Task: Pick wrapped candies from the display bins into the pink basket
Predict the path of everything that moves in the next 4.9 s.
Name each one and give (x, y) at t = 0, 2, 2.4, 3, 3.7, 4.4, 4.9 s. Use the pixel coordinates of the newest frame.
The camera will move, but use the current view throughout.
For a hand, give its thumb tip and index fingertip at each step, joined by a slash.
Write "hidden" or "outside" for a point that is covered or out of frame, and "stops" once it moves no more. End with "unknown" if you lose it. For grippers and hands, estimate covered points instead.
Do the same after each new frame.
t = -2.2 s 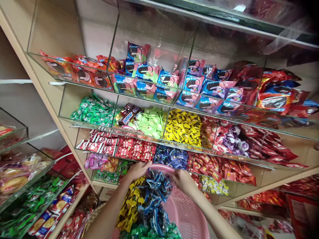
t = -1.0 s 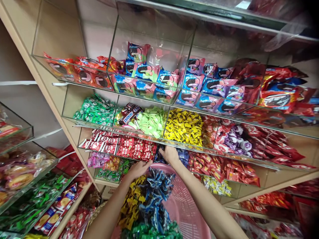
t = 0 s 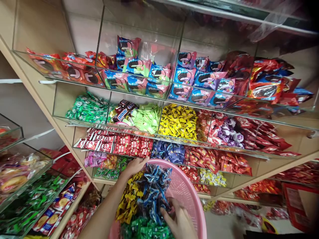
pink plastic basket: (159, 210) (157, 200) (157, 201) (159, 203) (158, 211) (158, 210) (158, 202)
handful of blue wrapped candies: hidden hidden hidden (158, 147) (160, 198) hidden hidden

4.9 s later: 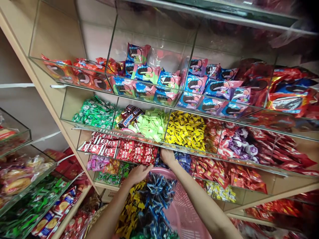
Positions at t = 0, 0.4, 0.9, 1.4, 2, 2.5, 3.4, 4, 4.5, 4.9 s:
pink plastic basket: (161, 216) (161, 212) (163, 219) (162, 225) (162, 226) (162, 226) (162, 226) (162, 225) (164, 223) (164, 223)
handful of blue wrapped candies: hidden hidden (166, 157) (170, 202) hidden hidden hidden hidden hidden hidden

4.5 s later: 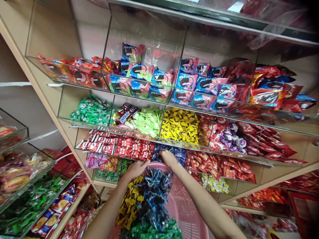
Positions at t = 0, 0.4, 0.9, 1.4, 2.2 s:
handful of blue wrapped candies: hidden (161, 154) (168, 158) (168, 178) (156, 177)
right hand: (162, 155)/(159, 156) (163, 155)/(160, 157) (168, 155)/(164, 157) (169, 175)/(168, 179) (157, 175)/(156, 180)

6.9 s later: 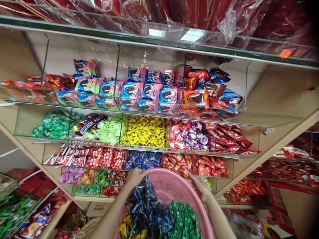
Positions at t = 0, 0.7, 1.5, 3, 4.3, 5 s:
pink plastic basket: (163, 214) (161, 222) (161, 215) (161, 217) (165, 221) (165, 220)
red candy packet: hidden hidden hidden hidden (174, 184) (176, 198)
right hand: (188, 174)/(189, 179) (168, 187)/(171, 191) (179, 164)/(178, 157) (166, 187)/(164, 185) (177, 189)/(172, 175) (184, 174)/(182, 172)

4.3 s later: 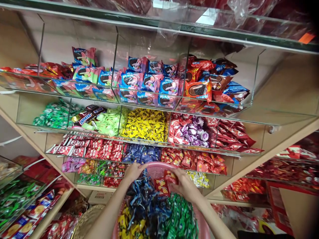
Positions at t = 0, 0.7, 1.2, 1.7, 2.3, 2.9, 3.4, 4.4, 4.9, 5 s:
red candy packet: (170, 178) (172, 192) (172, 192) (172, 192) hidden hidden hidden hidden hidden hidden
red candy packet: hidden hidden hidden (188, 161) (165, 174) (160, 181) stops
red candy packet: hidden hidden hidden hidden hidden hidden (175, 156) (166, 187) hidden hidden
right hand: (173, 183)/(170, 169) (182, 169)/(180, 167) (183, 159)/(189, 157) (187, 162)/(191, 158) (169, 180)/(165, 166) (171, 164)/(168, 160) (172, 157)/(175, 153) (171, 192)/(165, 174) (176, 158)/(182, 157) (173, 157)/(180, 156)

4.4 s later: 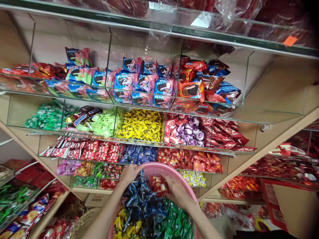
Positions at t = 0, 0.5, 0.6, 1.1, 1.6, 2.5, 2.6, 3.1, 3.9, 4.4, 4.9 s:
red candy packet: hidden hidden (176, 156) (177, 158) (170, 178) hidden hidden hidden hidden hidden hidden
handful of red candy packets: hidden hidden hidden hidden hidden hidden hidden (171, 154) (158, 175) (153, 179) (153, 179)
right hand: (167, 192)/(161, 174) (172, 158)/(179, 157) (169, 157)/(177, 155) (174, 156)/(179, 158) (172, 181)/(172, 175) (169, 150)/(173, 147) (169, 150)/(173, 147) (170, 152)/(174, 148) (159, 178)/(158, 172) (168, 158)/(165, 158) unknown

